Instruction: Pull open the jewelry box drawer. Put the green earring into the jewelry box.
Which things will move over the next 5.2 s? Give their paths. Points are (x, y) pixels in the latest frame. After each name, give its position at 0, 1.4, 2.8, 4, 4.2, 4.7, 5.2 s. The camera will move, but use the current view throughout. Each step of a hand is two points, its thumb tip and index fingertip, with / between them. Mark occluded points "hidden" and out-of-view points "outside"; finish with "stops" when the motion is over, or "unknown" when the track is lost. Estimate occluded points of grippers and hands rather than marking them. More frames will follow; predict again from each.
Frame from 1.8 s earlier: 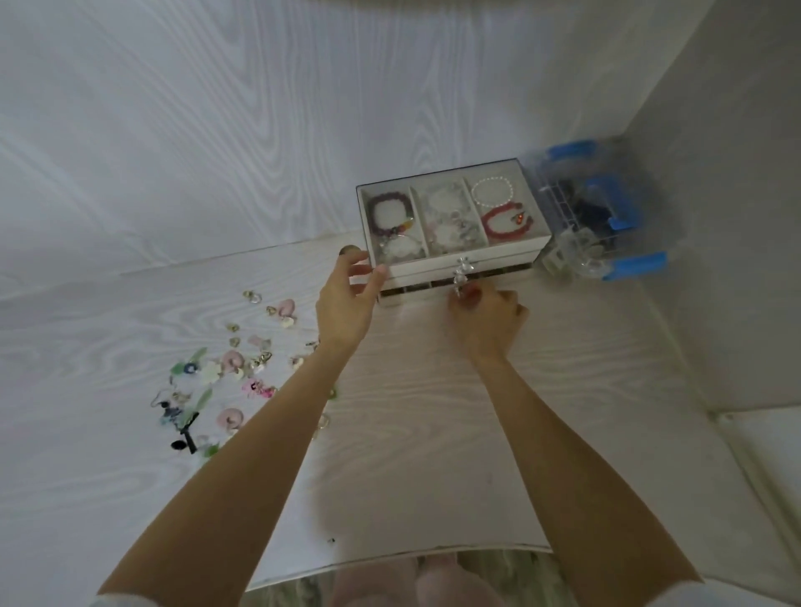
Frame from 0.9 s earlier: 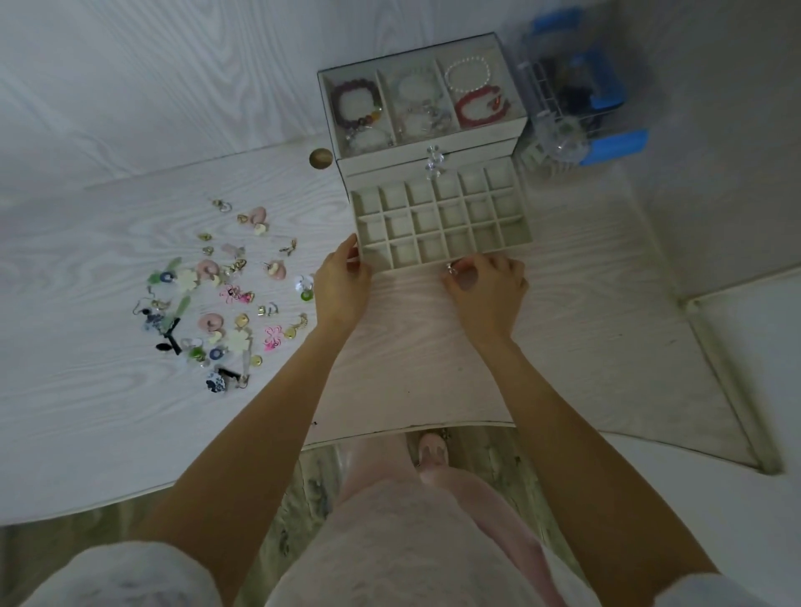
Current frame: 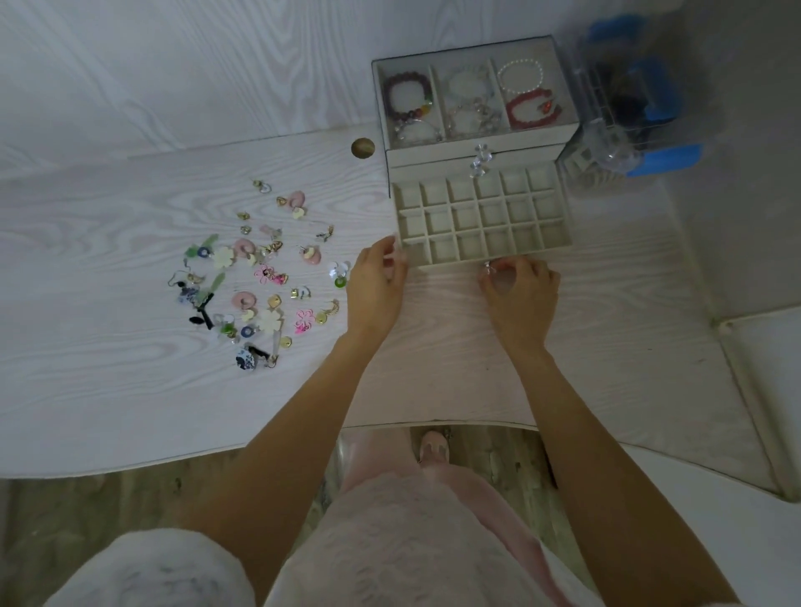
green bead earring: (339, 275) (331, 280) (321, 285) (368, 345) (371, 341) (382, 305) (418, 245)
green bead earring: (229, 329) (229, 329) (231, 329) (353, 349) (355, 347) (376, 306) (413, 245)
left hand: (401, 255)/(393, 237) (199, 300)/(190, 279) (211, 325)/(206, 319) (340, 356)/(335, 319) (332, 351)/(336, 312) (374, 315)/(376, 298) (403, 251)/(406, 232)
right hand: (483, 274)/(498, 271) (338, 283)/(312, 268) (312, 291)/(307, 279) (362, 358)/(352, 319) (361, 353)/(361, 311) (379, 312)/(379, 296) (414, 255)/(418, 240)

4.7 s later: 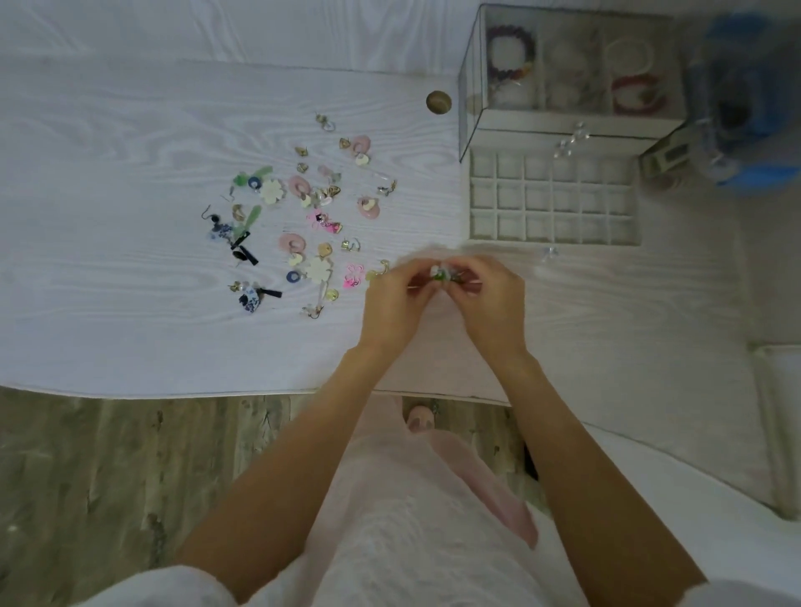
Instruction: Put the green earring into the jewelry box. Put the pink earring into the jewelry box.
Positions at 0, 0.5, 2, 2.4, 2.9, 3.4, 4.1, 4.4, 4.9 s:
green bead earring: (444, 273) (488, 217) (483, 225) stops
green bead earring: (437, 273) (484, 217) (478, 229) stops
pink ring earring: (368, 207) (368, 207) (366, 211) (393, 229) (414, 246) (436, 261) (448, 276) (447, 275) (516, 223)
pink ring earring: (299, 189) (299, 189) (294, 201) (308, 191) (296, 178) (407, 219) (430, 279) (437, 273) (507, 222)
left hand: (436, 282)/(440, 265) (473, 221)/(479, 202) (280, 210)/(284, 191) (298, 186)/(292, 180) (288, 179)/(287, 171) (393, 248)/(399, 212) (432, 281)/(431, 271) (437, 283)/(441, 265) (509, 230)/(507, 210)
right hand: (441, 279)/(445, 263) (486, 227)/(491, 212) (370, 214)/(359, 203) (384, 235)/(385, 212) (403, 249)/(409, 228) (435, 264)/(446, 250) (435, 283)/(441, 263) (447, 288)/(443, 268) (521, 234)/(525, 216)

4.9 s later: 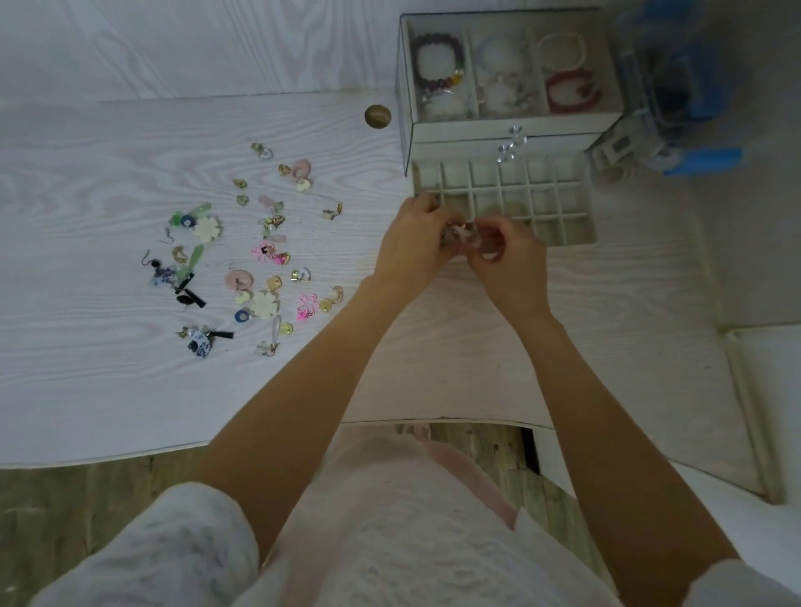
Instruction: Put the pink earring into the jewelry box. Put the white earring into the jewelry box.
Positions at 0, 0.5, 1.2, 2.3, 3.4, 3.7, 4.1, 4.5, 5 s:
pink disc earring with white flower: (302, 174) (302, 174) (302, 174) (303, 170) (377, 309) (383, 333) (386, 330) (453, 277) (498, 232)
pink disc earring with white flower: (240, 284) (240, 284) (240, 284) (244, 278) (338, 344) (373, 331) (378, 326) (443, 270) (489, 230)
left hand: (459, 242)/(456, 221) (452, 241)/(456, 225) (455, 241)/(455, 233) (250, 278)/(239, 260) (343, 356)/(325, 341) (364, 342)/(362, 314) (375, 336)/(376, 312) (441, 277)/(442, 256) (487, 241)/(486, 213)
right hand: (472, 245)/(474, 226) (468, 249)/(472, 242) (473, 250)/(471, 245) (296, 178)/(299, 153) (391, 331)/(370, 293) (379, 340)/(369, 312) (385, 332)/(379, 315) (447, 284)/(446, 259) (498, 242)/(495, 220)

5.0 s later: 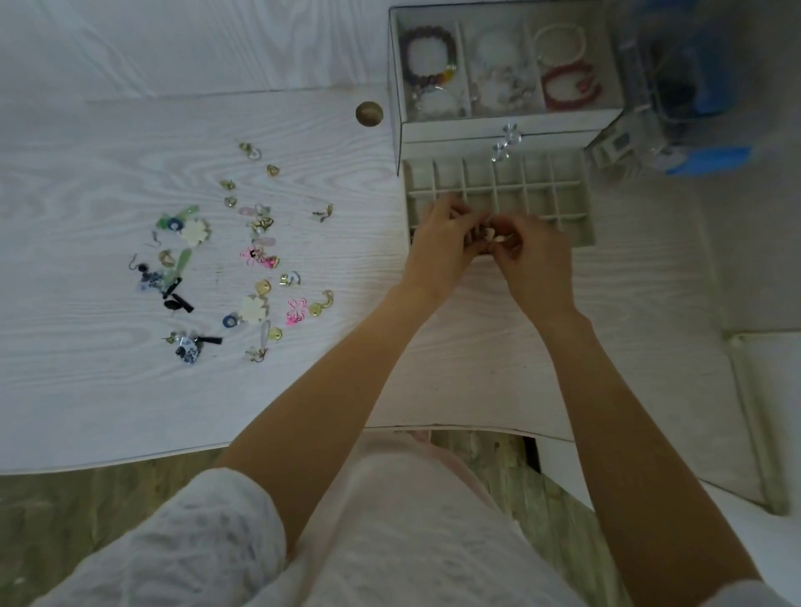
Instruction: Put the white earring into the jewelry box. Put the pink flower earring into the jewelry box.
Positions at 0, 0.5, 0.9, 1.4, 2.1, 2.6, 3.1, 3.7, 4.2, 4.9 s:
bright pink flower earring: (295, 310) (295, 310) (295, 310) (295, 310) (297, 310) (295, 312) (293, 312) (292, 312) (292, 328) (348, 338)
bright pink flower earring: (259, 257) (259, 257) (259, 257) (259, 257) (263, 261) (266, 267) (267, 265) (267, 265) (193, 253) (329, 343)
left hand: (481, 243)/(480, 215) (471, 234)/(471, 237) (459, 246)/(474, 232) (420, 257)/(430, 237) (244, 262)/(246, 242) (258, 263)/(248, 268) (260, 274)/(259, 262) (267, 268)/(260, 263) (194, 253)/(190, 255) (316, 357)/(321, 325)
right hand: (492, 244)/(489, 222) (495, 248)/(488, 236) (496, 248)/(495, 241) (480, 257)/(473, 239) (295, 318)/(294, 300) (295, 315)/(295, 304) (296, 315)/(295, 302) (295, 319)/(295, 305) (297, 328)/(289, 321) (344, 352)/(345, 318)

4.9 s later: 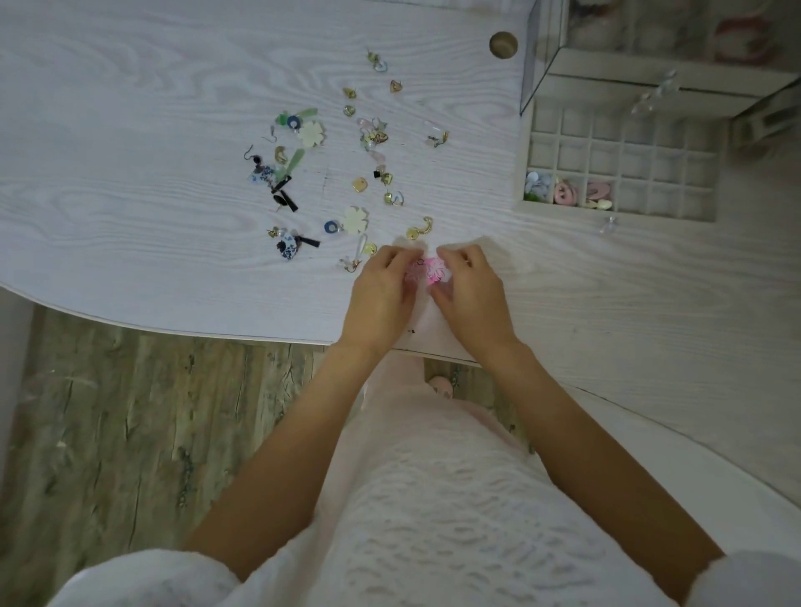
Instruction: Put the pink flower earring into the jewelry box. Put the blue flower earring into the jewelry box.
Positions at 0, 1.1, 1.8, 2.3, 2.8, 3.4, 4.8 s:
bright pink flower earring: (437, 269) (630, 216) (628, 199) stops
bright pink flower earring: (419, 269) (619, 215) (622, 197) (619, 192) (626, 197) stops
blue bead and white flower earring: (304, 129) (304, 129) (304, 129) (304, 129) (304, 129) (304, 129) (331, 217)
blue bead and white flower earring: (345, 223) (345, 223) (345, 223) (345, 223) (345, 223) (345, 223) (363, 219)
left hand: (406, 279)/(416, 249) (620, 210)/(615, 199) (607, 183)/(615, 179) (614, 178)/(614, 181) (460, 252)/(471, 243) (351, 277)/(342, 255) (343, 222)/(334, 210)
right hand: (433, 280)/(439, 248) (617, 218)/(636, 202) (631, 218)/(636, 206) (635, 210)/(637, 180) (546, 252)/(532, 239) (400, 216)/(391, 192) (377, 228)/(375, 214)

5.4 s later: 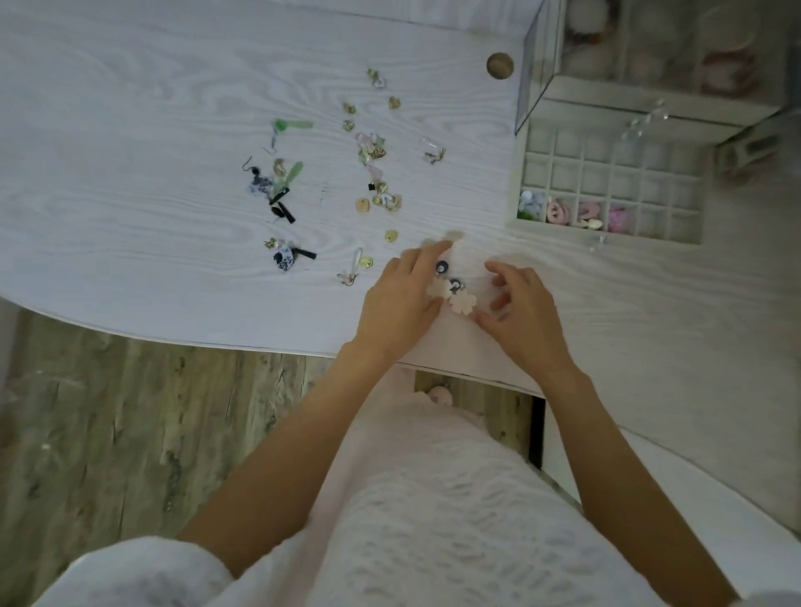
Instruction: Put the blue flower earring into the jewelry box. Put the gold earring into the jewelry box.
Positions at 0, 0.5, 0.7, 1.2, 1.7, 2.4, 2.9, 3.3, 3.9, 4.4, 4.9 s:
blue bead and white flower earring: (441, 278) (454, 278) (471, 279) (653, 238) (663, 221) (667, 210) (669, 210) (664, 214) (658, 219) stops
blue bead and white flower earring: (461, 297) (460, 283) (476, 284) (657, 243) (667, 224) (671, 211) (672, 212) (666, 216) stops
left hand: (437, 299)/(443, 243) (446, 289)/(452, 263) (468, 283)/(468, 268) (642, 247)/(644, 226) (661, 215)/(662, 210) (660, 212)/(655, 204) (666, 219)/(652, 213) (656, 215)/(648, 207) (647, 211)/(642, 202) (617, 242)/(630, 230) (354, 287)/(350, 264)
right hand: (470, 310)/(484, 263) (452, 294)/(461, 268) (459, 293)/(478, 272) (636, 255)/(662, 228) (658, 238)/(671, 216) (685, 227)/(685, 197) (674, 222)/(664, 203) (670, 224)/(676, 206) (683, 217)/(673, 209) (641, 249)/(629, 233) (417, 251)/(398, 228)

